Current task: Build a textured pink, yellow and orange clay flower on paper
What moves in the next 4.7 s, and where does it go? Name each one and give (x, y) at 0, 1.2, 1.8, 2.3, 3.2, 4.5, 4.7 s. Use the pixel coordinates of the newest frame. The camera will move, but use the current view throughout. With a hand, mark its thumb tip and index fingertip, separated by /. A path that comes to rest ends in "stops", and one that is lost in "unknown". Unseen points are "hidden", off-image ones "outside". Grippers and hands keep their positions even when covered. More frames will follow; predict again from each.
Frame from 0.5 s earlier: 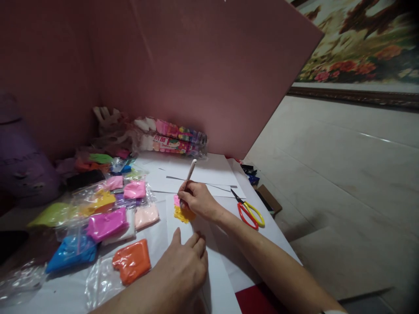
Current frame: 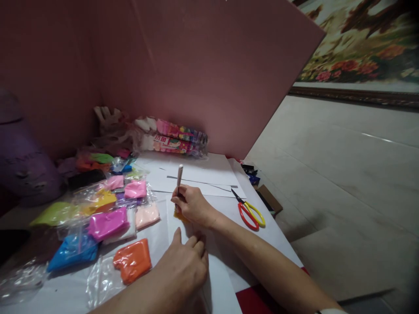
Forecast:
metal fork: (179, 185) (181, 184) (181, 185) (185, 182) (198, 188) (197, 198) (197, 198)
right hand: (173, 199)/(174, 202) (177, 198)/(176, 201) (175, 197)/(176, 200) (176, 194)/(177, 199) (185, 198)/(183, 198) (183, 206)/(182, 210) (183, 206)/(182, 211)

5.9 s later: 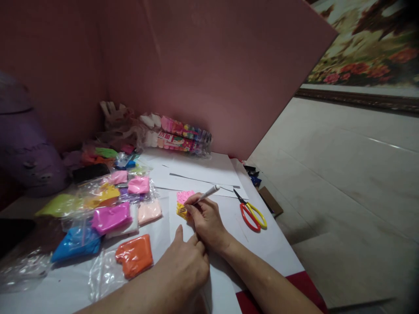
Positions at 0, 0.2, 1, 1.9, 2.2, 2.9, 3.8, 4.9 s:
metal fork: (201, 198) (198, 201) (208, 199) (209, 205) (212, 203) (217, 199) (217, 199) (222, 194)
left hand: (206, 264)/(207, 260) (206, 264)/(206, 264) (208, 265)/(210, 252) stops
right hand: (189, 205)/(186, 208) (189, 206)/(185, 209) (198, 207)/(195, 210) (200, 211)/(196, 214) (203, 210)/(200, 214) (208, 205)/(205, 209) (206, 206)/(205, 208) (211, 199)/(211, 202)

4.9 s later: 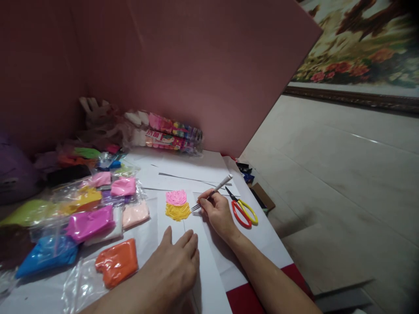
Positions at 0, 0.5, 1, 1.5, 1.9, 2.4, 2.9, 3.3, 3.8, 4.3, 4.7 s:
metal fork: (212, 193) (205, 198) (209, 194) (207, 195) (208, 193) (209, 190) (208, 189) (207, 189) (204, 192) stops
right hand: (201, 198)/(200, 201) (194, 207)/(193, 210) (200, 201)/(198, 203) (196, 203)/(196, 205) (198, 200)/(197, 202) (197, 196)/(197, 198) (197, 195)/(196, 197) (197, 194)/(196, 196) (192, 198)/(191, 200) (189, 199)/(188, 201) (192, 196)/(191, 198)

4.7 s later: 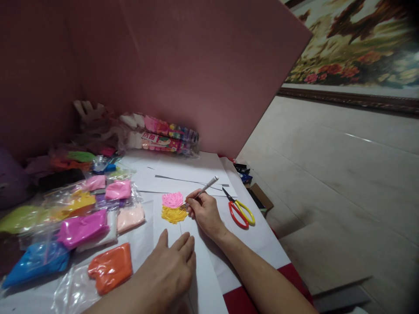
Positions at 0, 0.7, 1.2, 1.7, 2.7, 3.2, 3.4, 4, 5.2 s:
right hand: (188, 199)/(187, 201) (192, 196)/(192, 197) (193, 195)/(192, 197) (191, 195)/(191, 197) (192, 195)/(191, 197) stops

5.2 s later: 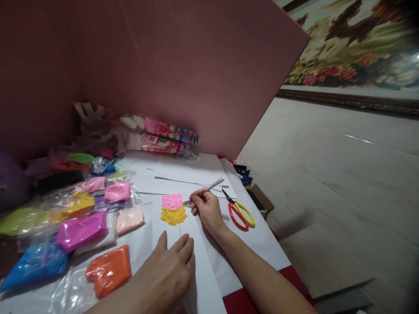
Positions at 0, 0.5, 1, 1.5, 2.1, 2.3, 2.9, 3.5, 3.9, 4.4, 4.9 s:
metal fork: (204, 191) (205, 191) (205, 192) (205, 192) (204, 191) (202, 193) (208, 189) (198, 188) (197, 188) (196, 188) (198, 185)

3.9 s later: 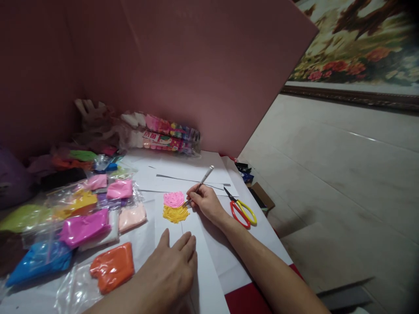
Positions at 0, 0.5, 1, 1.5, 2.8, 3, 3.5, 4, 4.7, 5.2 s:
metal fork: (199, 186) (198, 186) (200, 183) (208, 183) (211, 196) (190, 211) (153, 186) (151, 191) stops
left hand: (194, 268)/(199, 254) (192, 267)/(198, 255) (193, 267)/(198, 254) (191, 270)/(197, 255) (204, 262)/(188, 264) (193, 221)/(193, 207) (169, 186)/(162, 193) (164, 185)/(159, 202) stops
right hand: (189, 193)/(189, 194) (189, 193)/(189, 194) (191, 190)/(192, 192) (197, 186)/(199, 188) (198, 202)/(188, 201) (190, 222)/(182, 228) (198, 194)/(191, 207) (192, 199)/(189, 211) (178, 231)/(197, 240) (177, 230)/(197, 240)

